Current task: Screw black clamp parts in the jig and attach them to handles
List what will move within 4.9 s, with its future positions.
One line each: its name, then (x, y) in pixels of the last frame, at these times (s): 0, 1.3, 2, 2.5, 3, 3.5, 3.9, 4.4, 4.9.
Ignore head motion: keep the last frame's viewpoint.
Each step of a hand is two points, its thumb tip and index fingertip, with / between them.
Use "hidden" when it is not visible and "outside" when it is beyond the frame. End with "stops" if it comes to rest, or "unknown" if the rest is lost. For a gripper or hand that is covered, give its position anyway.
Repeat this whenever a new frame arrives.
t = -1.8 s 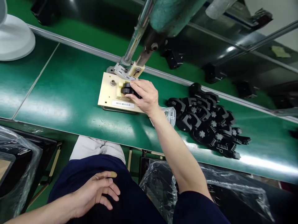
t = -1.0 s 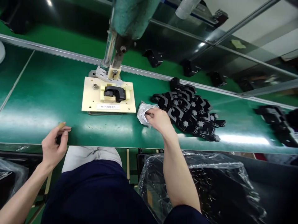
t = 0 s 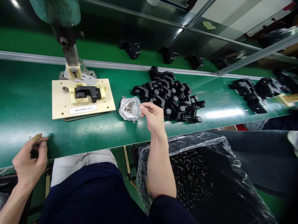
small metal screw: hidden (139, 107) (106, 139) (85, 139) (78, 79) (78, 77) (78, 77) (79, 76) hidden
left hand: (46, 141)/(43, 131) (52, 147)/(44, 137) (99, 145)/(96, 133) (83, 136)/(76, 126) (73, 76)/(62, 62) (78, 73)/(65, 56) (82, 75)/(65, 52) (79, 73)/(64, 49) (77, 73)/(63, 46)
right hand: (140, 106)/(139, 105) (141, 105)/(137, 106) (106, 142)/(103, 145) (86, 137)/(87, 141) (79, 80)/(79, 85) (79, 77)/(78, 80) (80, 78)/(80, 78) (80, 73)/(81, 80) (85, 79)/(87, 87)

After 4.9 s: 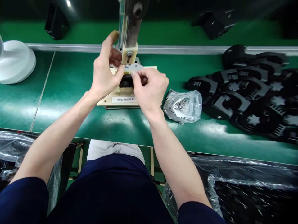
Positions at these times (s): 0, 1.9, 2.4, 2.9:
black plastic C-clamp: (128, 81) (128, 81) (128, 81) (138, 77)
left hand: (127, 62)/(118, 31) (83, 110)/(81, 100) (84, 119)/(84, 111) (84, 118)/(86, 111)

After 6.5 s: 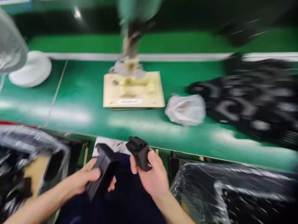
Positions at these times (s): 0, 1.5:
black plastic C-clamp: (140, 152) (104, 169)
black rectangular bracket: (102, 170) (92, 166)
left hand: (105, 166)/(114, 171) (91, 161)/(95, 171)
right hand: (144, 150)/(132, 153) (101, 174)/(107, 171)

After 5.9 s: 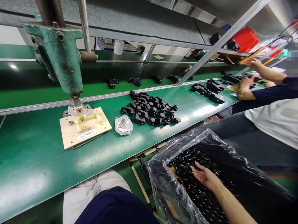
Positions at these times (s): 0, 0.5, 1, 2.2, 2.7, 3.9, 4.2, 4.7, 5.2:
black plastic C-clamp: hidden hidden (56, 169) (84, 185) (84, 186) (84, 119) (87, 119) stops
black knob with threaded bolt: hidden hidden (90, 169) (109, 178) (92, 182) (79, 123) (82, 123) stops
small metal screw: hidden hidden hidden hidden hidden hidden hidden (123, 125) (112, 155)
right hand: (191, 157)/(197, 163) (175, 134)/(178, 132) (89, 172)/(86, 162) (107, 181)/(99, 173) (93, 183)/(95, 166) (86, 132)/(81, 119) (121, 123)/(120, 125) (123, 125)/(122, 126) (113, 155)/(115, 159)

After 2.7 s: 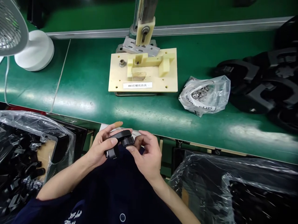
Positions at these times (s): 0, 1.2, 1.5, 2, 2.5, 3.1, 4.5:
black plastic C-clamp: (118, 139) (141, 66) (146, 66) stops
black knob with threaded bolt: (128, 142) (135, 70) (138, 71) stops
small metal screw: hidden hidden hidden (212, 98) (164, 131) (140, 128) (132, 123)
left hand: (118, 138)/(123, 123) (111, 116)/(110, 99) (109, 114)/(110, 103) (110, 114)/(110, 104) (153, 127)/(156, 116) (137, 127)/(139, 115) (134, 119)/(127, 114)
right hand: (128, 143)/(136, 129) (138, 86)/(138, 65) (211, 92)/(203, 96) (214, 97)/(208, 100) (167, 132)/(169, 139) (144, 129)/(144, 134) (134, 122)/(133, 126)

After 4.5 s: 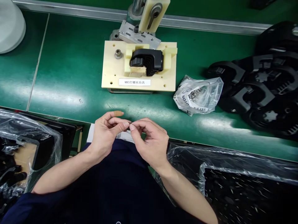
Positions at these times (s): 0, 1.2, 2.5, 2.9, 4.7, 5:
small metal screw: (129, 125) (145, 39) (147, 34) (146, 35) hidden hidden
left hand: (132, 121)/(123, 114) (148, 35)/(139, 4) (155, 35)/outside (149, 28)/outside (134, 51)/outside (118, 54)/outside
right hand: (132, 124)/(130, 129) (144, 38)/(141, 44) (149, 30)/(148, 46) (150, 29)/(149, 45) unknown

